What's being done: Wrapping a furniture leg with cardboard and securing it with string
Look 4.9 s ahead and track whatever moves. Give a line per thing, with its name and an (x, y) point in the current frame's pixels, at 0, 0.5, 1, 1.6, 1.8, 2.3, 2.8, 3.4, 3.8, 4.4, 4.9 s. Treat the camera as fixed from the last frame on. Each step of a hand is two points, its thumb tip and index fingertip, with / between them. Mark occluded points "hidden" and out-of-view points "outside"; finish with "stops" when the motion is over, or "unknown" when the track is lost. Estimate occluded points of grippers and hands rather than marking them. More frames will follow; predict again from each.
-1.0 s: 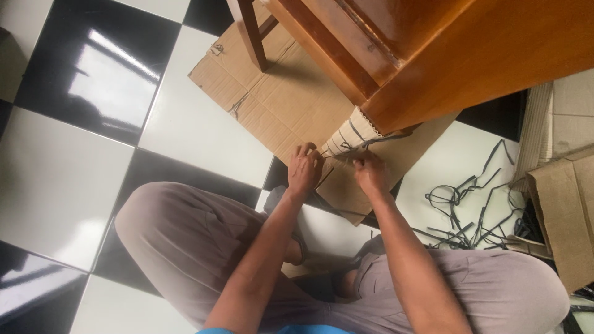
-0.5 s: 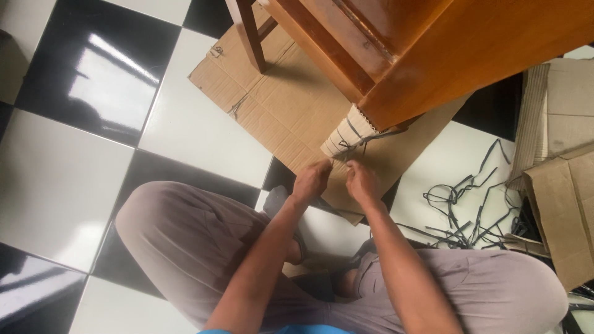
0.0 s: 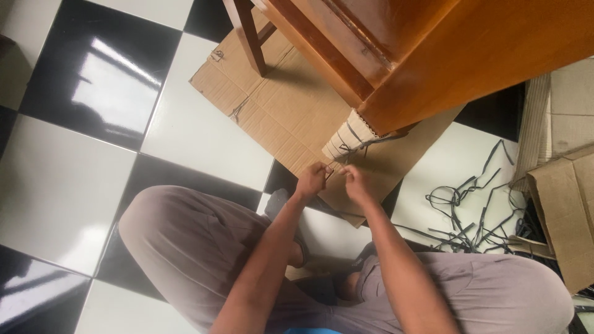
left hand: (323, 171)/(329, 172) (328, 158)/(331, 157) (328, 162)/(329, 164) (337, 177)/(335, 177) (338, 180)/(337, 180) (335, 182)/(336, 179) (317, 166)/(319, 163) (333, 171)/(332, 171) (337, 173)/(335, 171) (333, 174)/(332, 169) (328, 169)/(328, 168)
right hand: (349, 176)/(340, 174) (356, 169)/(351, 165) (343, 179)/(342, 181) (335, 172)/(340, 170) (338, 169)/(341, 171) (339, 172)/(334, 168) (339, 173)/(337, 172) (339, 172)/(339, 175) (341, 175)/(339, 174) (338, 177)/(335, 174) (344, 169)/(344, 173)

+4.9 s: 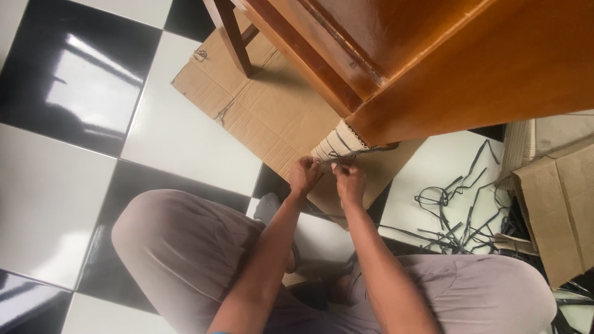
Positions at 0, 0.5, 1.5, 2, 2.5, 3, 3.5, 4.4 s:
varnished wooden chair: (386, 58) (386, 58) (386, 58) (386, 58) (418, 2) outside outside outside
black tying string: (327, 161) (326, 161) (337, 160) (369, 179) stops
flat cardboard sheet: (288, 117) (288, 117) (288, 117) (288, 117) (288, 117) (288, 117) (288, 117) (355, 110)
left hand: (318, 164)/(317, 163) (317, 164)/(317, 166) (318, 162)/(318, 163) (295, 55)/(294, 41) (324, 32)/(320, 28) (315, 61)/(315, 45) outside outside
right hand: (334, 164)/(333, 168) (333, 164)/(334, 162) (362, 167)/(360, 167) (464, 123)/(458, 113) (406, 117)/(427, 79) (412, 99)/(426, 81) (469, 108)/(473, 83) outside/(593, 17)

